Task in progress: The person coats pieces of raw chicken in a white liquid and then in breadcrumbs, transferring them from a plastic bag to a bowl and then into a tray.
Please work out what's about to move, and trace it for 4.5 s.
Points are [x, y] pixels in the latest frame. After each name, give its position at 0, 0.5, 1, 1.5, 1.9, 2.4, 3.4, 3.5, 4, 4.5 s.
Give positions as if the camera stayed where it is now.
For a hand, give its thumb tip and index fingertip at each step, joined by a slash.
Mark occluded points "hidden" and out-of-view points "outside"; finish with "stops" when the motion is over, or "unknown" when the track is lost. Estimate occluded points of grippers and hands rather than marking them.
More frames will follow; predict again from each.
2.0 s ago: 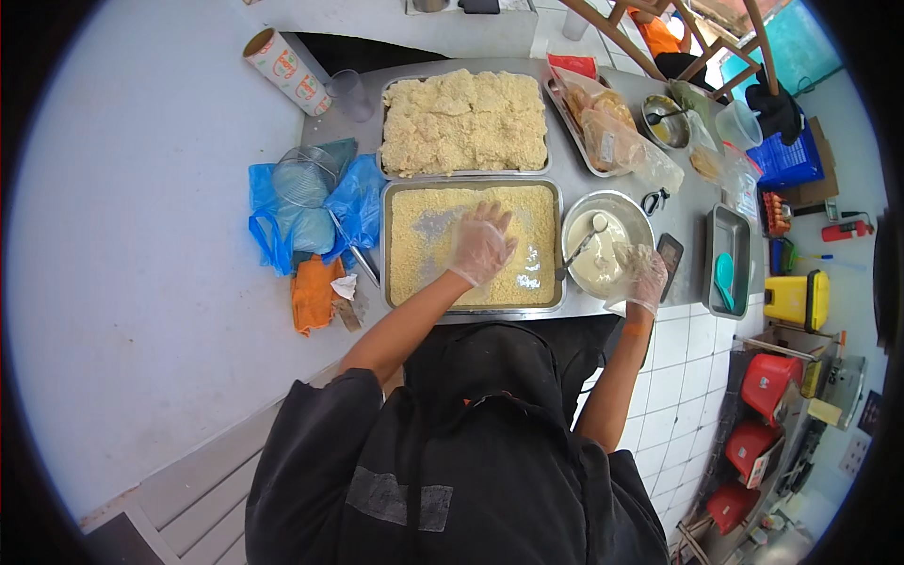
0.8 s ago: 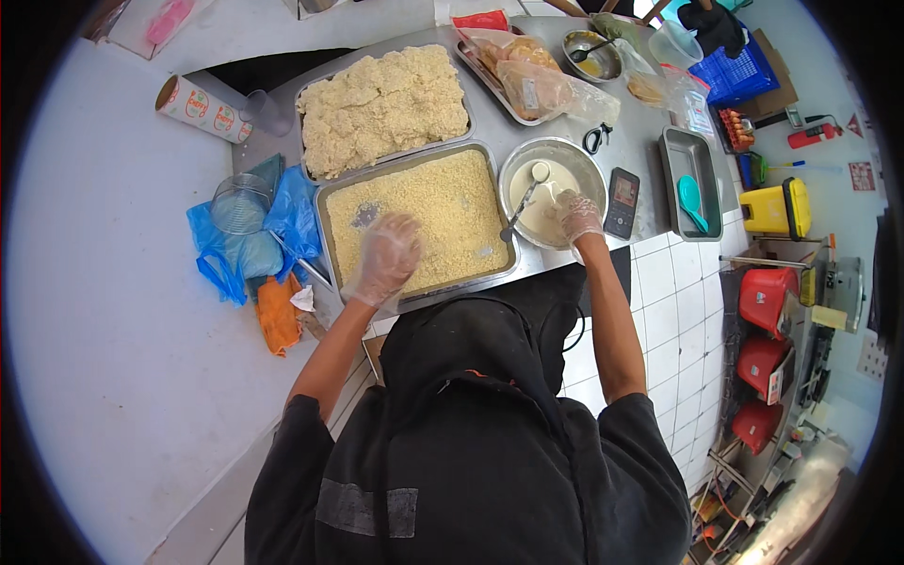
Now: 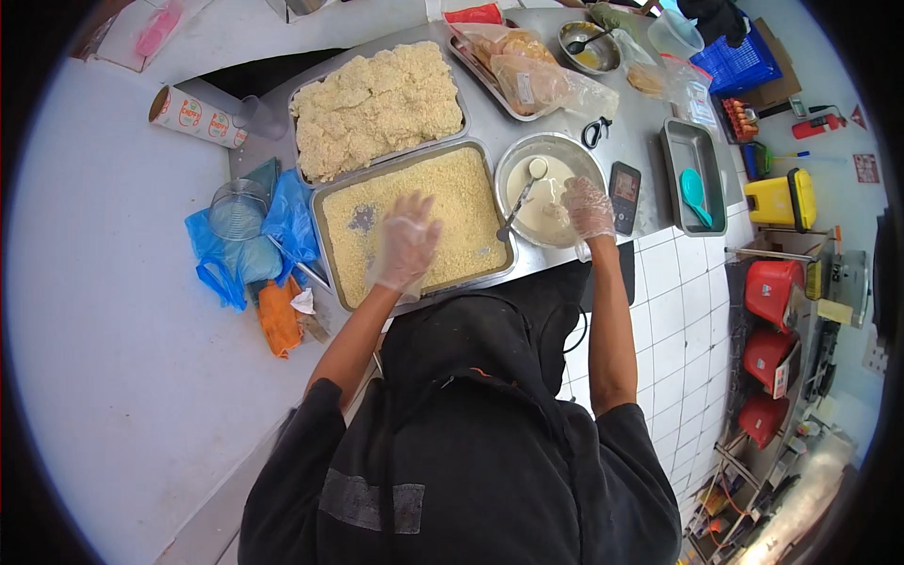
breaded chicken piece: hidden [425, 242] hidden hidden hidden [416, 228] [385, 226] stops
left hand: [441, 224]/[425, 196] [408, 274]/[384, 258] [444, 205]/[421, 183] [477, 211]/[465, 179] [448, 205]/[422, 178] [454, 239]/[430, 222] [484, 243]/[474, 216] [500, 252]/[500, 219] [438, 199]/[437, 213] [440, 222]/[434, 203]
right hand: [565, 197]/[568, 189] [564, 198]/[566, 187] [571, 199]/[573, 190] [584, 204]/[588, 199] [578, 193]/[581, 184] [578, 191]/[582, 182] [575, 200]/[576, 193] [584, 202]/[586, 194] [581, 199]/[585, 191] [573, 201]/[575, 194]

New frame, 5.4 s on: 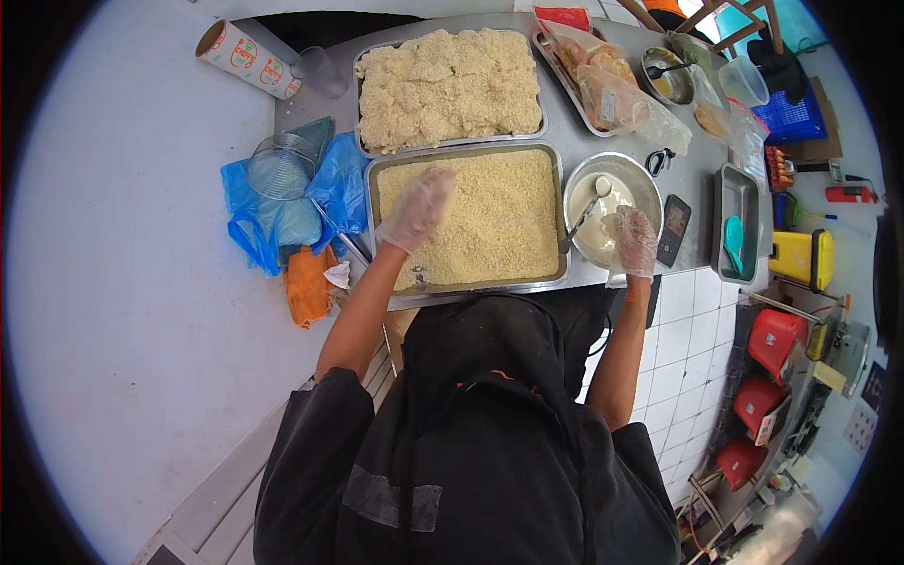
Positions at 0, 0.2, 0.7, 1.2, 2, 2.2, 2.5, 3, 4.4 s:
left hand: [451, 194]/[450, 180] [467, 210]/[459, 178] [511, 231]/[515, 200] [511, 214]/[503, 220] [489, 204]/[483, 172] [489, 203]/[485, 169] [491, 205]/[489, 169] [526, 234]/[517, 235] [453, 176]/[426, 179]

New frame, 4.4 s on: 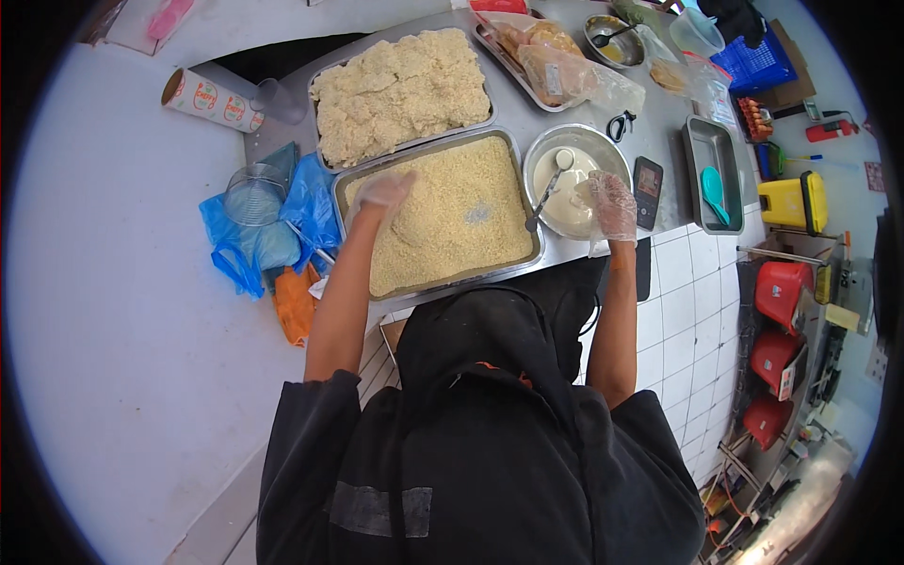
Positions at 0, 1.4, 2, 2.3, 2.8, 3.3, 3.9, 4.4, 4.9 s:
breaded chicken piece: [415, 219] [413, 194] [343, 97] [341, 69] [364, 60] stops
left hand: [420, 178]/[398, 186] [395, 192]/[390, 168] [353, 109]/[349, 83] [356, 76]/[357, 60] [373, 71]/[369, 60] [449, 143]/[435, 154] [468, 229]/[461, 228] [472, 229]/[469, 230] [467, 214]/[464, 218]
right hand: [594, 185]/[596, 181] [599, 194]/[602, 186] [609, 201]/[612, 195] [610, 212]/[614, 207] [612, 212]/[615, 207] [579, 203]/[584, 191] [577, 230]/[564, 209] [590, 228]/[582, 210] [624, 251]/[616, 247]

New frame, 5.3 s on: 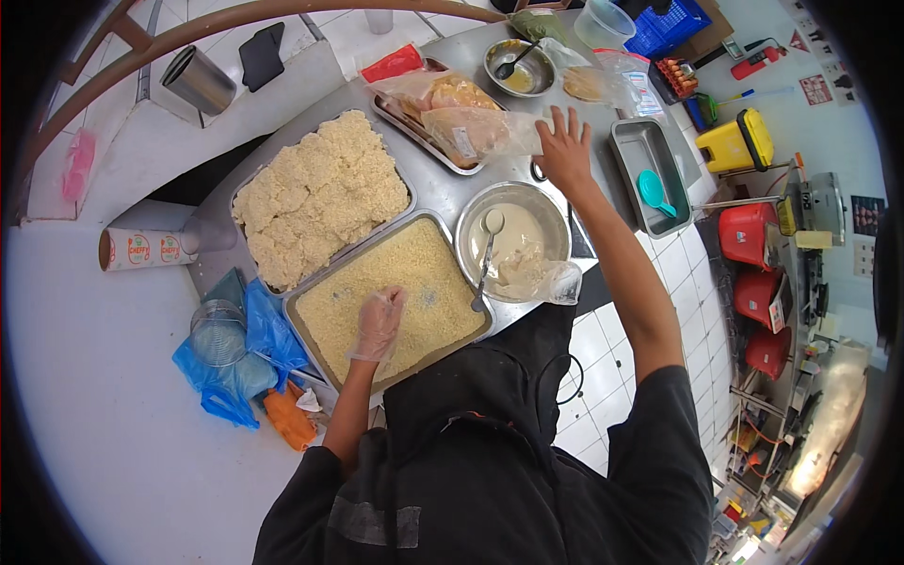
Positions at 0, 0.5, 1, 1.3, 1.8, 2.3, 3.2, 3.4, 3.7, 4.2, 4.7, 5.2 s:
wire mesh strainer: [219, 333] [219, 333] [219, 333] [219, 333] [294, 360] [228, 288] stops
blue plastic bag with crumbs: [273, 331] [273, 331] [273, 331] [273, 331] [273, 331] [276, 329] [295, 337] [279, 369] [286, 385] [291, 397] [284, 371] [283, 380]
empty clear plastic bag: [487, 134] [459, 116] [465, 115] [474, 114] [455, 138] [455, 138] [455, 138] [455, 138] [455, 138] [455, 138] [455, 138] [463, 131]
left hand: [401, 295]/[400, 296] [401, 302]/[399, 304] [400, 296]/[399, 299] [345, 335]/[347, 336] [288, 327]/[289, 330] [296, 345]/[295, 350] [284, 349]/[291, 353] [238, 378]/[249, 384] [285, 413]/[278, 413] [302, 429]/[293, 427] [294, 377]/[290, 371] [289, 421]/[286, 411]
right hand: [542, 146]/[542, 126] [507, 95]/[494, 87] [506, 101]/[500, 80] [522, 120]/[511, 91] [296, 295]/[293, 270] [300, 324]/[301, 308] [316, 297]/[318, 293] [317, 318]/[322, 316] [304, 334]/[302, 316] [277, 351]/[279, 343] [261, 340]/[276, 326] [484, 138]/[506, 102]

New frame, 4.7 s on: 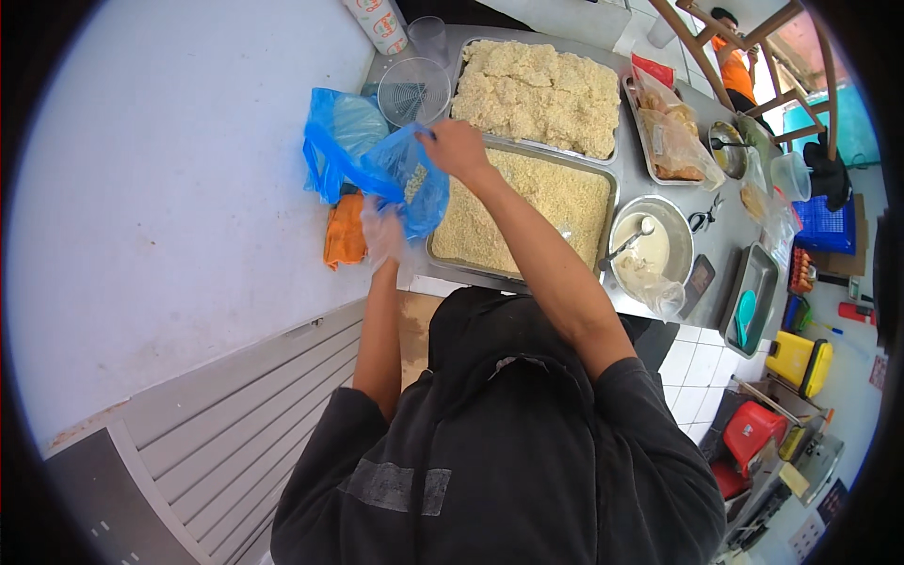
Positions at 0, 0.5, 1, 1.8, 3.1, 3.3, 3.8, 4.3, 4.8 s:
blue plastic bag with crumbs: [407, 179] [396, 186] [383, 180] [395, 176] [384, 170] [384, 174] [521, 186] stops
empty clear plastic bag: [681, 150] [678, 144] [676, 137] [635, 62] [402, 163] hidden hidden hidden hidden
clear bag of raw chicken: [661, 106] [661, 106] [661, 106] [661, 106] [661, 106] [661, 106] [661, 106] [662, 122] [679, 122]
left hand: [392, 200]/[390, 195] [355, 228]/[357, 220] [344, 210]/[342, 198] [348, 198]/[347, 189] [328, 199]/[336, 192] [325, 201]/[334, 193] [422, 155]/[415, 145] [648, 78]/[642, 71] [701, 75]/[689, 69]
right hand: [410, 141]/[427, 145] [684, 162]/[714, 152] [704, 147]/[716, 153] [694, 57]/[689, 37] [378, 196]/[378, 197] [370, 186]/[362, 188] [588, 180]/[588, 162] [697, 290]/[699, 281] [722, 204]/[722, 198]

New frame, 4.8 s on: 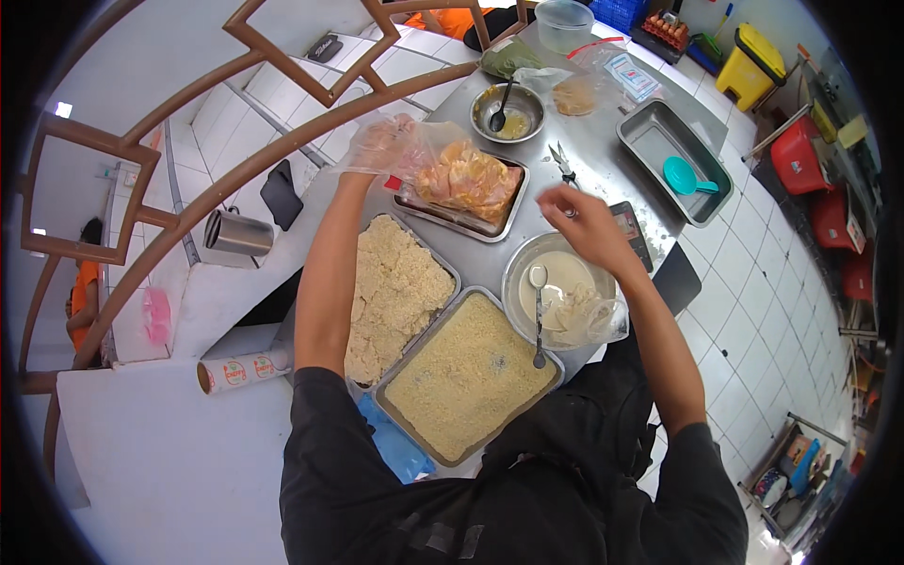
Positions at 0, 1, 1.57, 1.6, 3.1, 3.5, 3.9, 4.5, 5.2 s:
clear bag of raw chicken: [459, 175] [463, 179] [460, 183] [461, 181] [463, 183] [473, 185] [466, 194] [457, 196] [473, 191]
left hand: [415, 124]/[409, 129] [450, 116]/[446, 110] [443, 114]/[438, 121] [442, 116]/[438, 122] [453, 108]/[435, 122] [448, 110]/[444, 131] [430, 132]/[425, 133] [420, 104]/[406, 130] [459, 160]/[457, 158]
right hand: [550, 210]/[547, 199] [459, 126]/[465, 127] [453, 129]/[458, 132] [453, 129]/[459, 133] [464, 140]/[471, 138] [458, 141]/[464, 141] [449, 157]/[454, 155] [476, 190]/[483, 185] [486, 157]/[501, 164]

